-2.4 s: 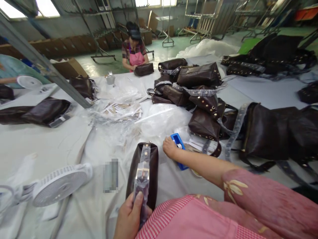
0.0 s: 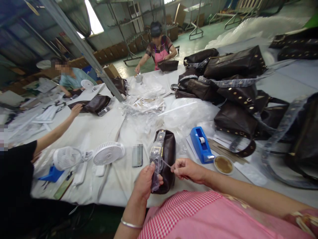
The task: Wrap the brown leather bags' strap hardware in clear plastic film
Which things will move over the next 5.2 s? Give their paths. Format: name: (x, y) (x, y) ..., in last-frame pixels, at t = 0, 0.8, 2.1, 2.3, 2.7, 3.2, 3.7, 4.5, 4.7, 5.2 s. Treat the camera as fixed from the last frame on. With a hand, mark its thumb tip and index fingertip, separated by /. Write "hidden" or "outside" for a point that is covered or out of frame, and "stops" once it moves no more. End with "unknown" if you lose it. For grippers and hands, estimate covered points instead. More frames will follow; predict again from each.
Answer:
brown leather bag with buckled strap: (163, 160) (162, 158) (157, 158) stops
white paper strip: (167, 165) hidden (152, 167) (157, 167) (149, 167) (159, 173) (159, 171) (161, 172) stops
left hand: (154, 163)/(157, 169) (161, 166)/(164, 171) (161, 167)/(165, 174) (158, 166)/(162, 173) (158, 167)/(161, 176) (162, 176)/(164, 179) (164, 171)/(167, 184) (166, 171)/(168, 182) (165, 172)/(167, 182) (167, 173)/(168, 181)
right hand: (175, 174)/(177, 171) (165, 166)/(167, 168) (166, 165)/(170, 170) (167, 172)/(163, 167) (164, 171)/(163, 172) (155, 172)/(158, 174) (158, 170)/(150, 167) (157, 168)/(162, 171) (154, 170)/(161, 172) (161, 170)/(161, 172)

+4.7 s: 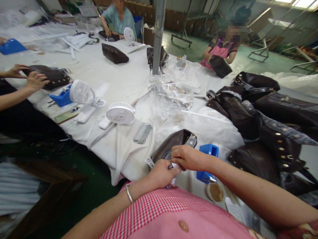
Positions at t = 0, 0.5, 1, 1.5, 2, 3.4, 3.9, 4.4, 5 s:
brown leather bag with buckled strap: (173, 149) (174, 150) (174, 150) (174, 150) (180, 152) (188, 157) (188, 157) (183, 153) (180, 150)
white paper strip: (175, 165) (176, 166) (176, 165) (173, 164) (174, 160) (183, 161) (185, 162) (180, 162) (179, 161)
left hand: (180, 168)/(177, 178) (181, 171)/(176, 177) (180, 170)/(177, 174) (181, 168)/(177, 172) (180, 166)/(178, 169) (187, 164)/(180, 168) (187, 165)/(181, 169) (180, 166)/(176, 169) (178, 166)/(174, 166)
right hand: (172, 160)/(177, 166) (177, 164)/(176, 166) (177, 163)/(178, 166) (179, 169)/(177, 170) (183, 167)/(175, 163) (222, 181)/(222, 183) (218, 189)/(220, 193) (188, 165)/(189, 174) (180, 160)/(184, 169)

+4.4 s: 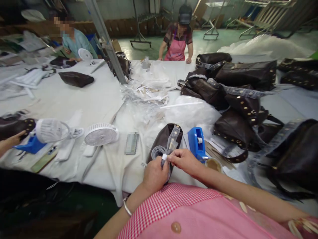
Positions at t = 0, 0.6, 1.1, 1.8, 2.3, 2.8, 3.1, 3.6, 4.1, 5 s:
white paper strip: (164, 157) (165, 157) (165, 155) (164, 153) (165, 154) (160, 154) (159, 153) (161, 153) (159, 152) (158, 154)
left hand: (166, 160)/(164, 165) (165, 161)/(163, 162) (165, 160)/(162, 162) (165, 155)/(164, 160) (168, 158)/(158, 150) (165, 155)/(162, 153) (165, 155)/(162, 150) (168, 153)/(165, 147) (165, 148)/(164, 145) (169, 149)/(168, 147)
right hand: (169, 158)/(173, 165) (165, 155)/(171, 162) (168, 157)/(171, 161) (172, 159)/(170, 158) (170, 157)/(170, 161) (176, 154)/(173, 154) (174, 155)/(174, 160) (169, 147)/(167, 156) (174, 138)/(173, 145) (172, 122)/(172, 127)

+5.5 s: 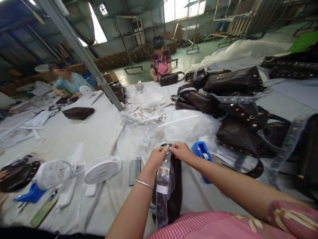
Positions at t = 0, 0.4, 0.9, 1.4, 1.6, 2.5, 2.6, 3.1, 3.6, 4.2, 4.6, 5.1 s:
brown leather bag with buckled strap: (168, 184) (170, 180) (170, 179) (170, 179) (170, 179) (170, 178) (171, 179) (171, 178) stops
white paper strip: (162, 189) (165, 187) (167, 187) (168, 187) (168, 187) (166, 186) (167, 187) (167, 186) (169, 186) stops
right hand: (170, 149)/(172, 152) (172, 146)/(172, 146) (173, 146)/(172, 147) (174, 146)/(174, 147) (173, 146)/(174, 147) (174, 146)/(175, 147) (174, 146)/(175, 147) (175, 144)/(176, 146) (177, 144)/(177, 146) stops

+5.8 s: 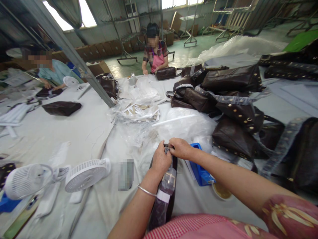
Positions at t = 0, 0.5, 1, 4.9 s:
brown leather bag with studded strap: (306, 155) (306, 155) hidden outside
left hand: (168, 152)/(164, 140) (168, 149)/(164, 141) (154, 150)/(153, 144) unknown
right hand: (173, 149)/(172, 149) (171, 146)/(168, 146) (168, 158)/(159, 151) (315, 174)/outside

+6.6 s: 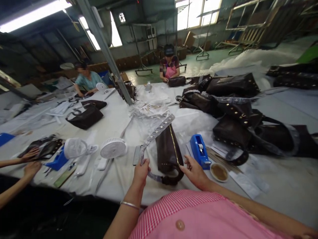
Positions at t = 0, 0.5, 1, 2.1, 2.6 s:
right hand: (181, 167)/(182, 157) (169, 174)/(168, 169) (173, 159)/(172, 163) (172, 161)/(174, 166) (192, 159)/(194, 163)

